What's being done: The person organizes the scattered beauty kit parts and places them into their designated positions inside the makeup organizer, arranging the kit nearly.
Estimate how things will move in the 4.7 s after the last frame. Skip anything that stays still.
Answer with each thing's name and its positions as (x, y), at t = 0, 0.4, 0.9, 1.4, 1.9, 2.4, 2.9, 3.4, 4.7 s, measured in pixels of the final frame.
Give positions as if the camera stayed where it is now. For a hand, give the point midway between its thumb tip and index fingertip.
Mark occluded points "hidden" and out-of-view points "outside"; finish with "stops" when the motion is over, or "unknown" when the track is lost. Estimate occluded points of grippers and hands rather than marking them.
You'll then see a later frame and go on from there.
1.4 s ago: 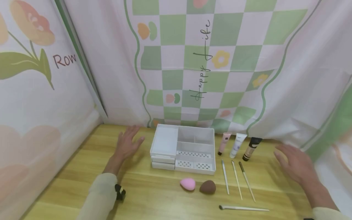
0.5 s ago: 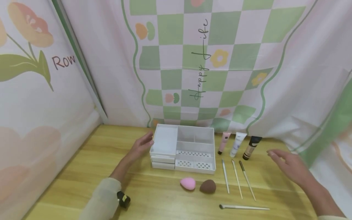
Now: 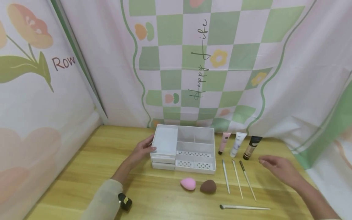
thin makeup brush with dark ferrule: (248, 180) (248, 180) (248, 180) (248, 180) (248, 181) (248, 180) (248, 181) (248, 180) (243, 169)
right hand: (267, 159) (260, 170) (258, 180) (257, 185) (256, 185) (256, 186) (256, 186) (256, 186) (252, 173)

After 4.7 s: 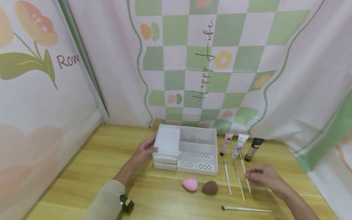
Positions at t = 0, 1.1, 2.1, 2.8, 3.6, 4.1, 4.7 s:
thin makeup brush with dark ferrule: (245, 170) (225, 153) (202, 142) (186, 139) (173, 137) (169, 137) (166, 139)
right hand: (254, 174) (232, 158) (210, 146) (194, 143) (181, 139) (176, 139) (173, 142)

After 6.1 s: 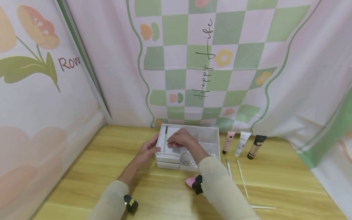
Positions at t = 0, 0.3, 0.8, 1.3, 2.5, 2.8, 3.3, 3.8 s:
right hand: (175, 141) (176, 140) (176, 138) (181, 137) (207, 146) (218, 150) (233, 156) (247, 168)

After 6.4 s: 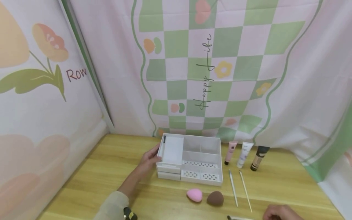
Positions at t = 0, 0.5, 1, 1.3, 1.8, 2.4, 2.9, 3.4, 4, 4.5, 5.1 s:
white makeup brush with round dark bristles: (240, 219) (248, 218) (252, 218) (251, 208) (247, 192) (239, 176) (230, 169) (219, 164) (206, 158) (201, 157) (200, 157)

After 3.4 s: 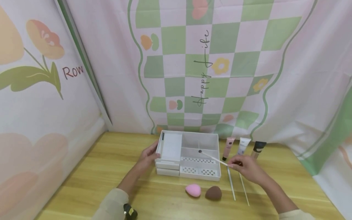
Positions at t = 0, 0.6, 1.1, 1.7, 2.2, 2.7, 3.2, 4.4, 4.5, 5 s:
white makeup brush with round dark bristles: (217, 160) (204, 155) (199, 153) (198, 154) (198, 155) (198, 156) (197, 158) stops
right hand: (236, 166) (222, 159) (217, 156) (215, 156) (214, 156) (215, 158) (216, 160) (216, 158) (217, 157) (226, 157)

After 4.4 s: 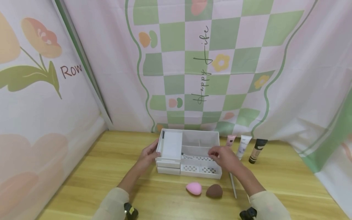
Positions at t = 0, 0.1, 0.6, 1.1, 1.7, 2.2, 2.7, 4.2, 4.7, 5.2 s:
slim cream makeup brush with small tip: (248, 197) (248, 197) (248, 197) (248, 197) (248, 197) (248, 197) (248, 197) (245, 192) stops
right hand: (217, 156) (218, 155) (227, 155) (238, 159) (250, 167) (255, 178) (254, 189) (253, 193) stops

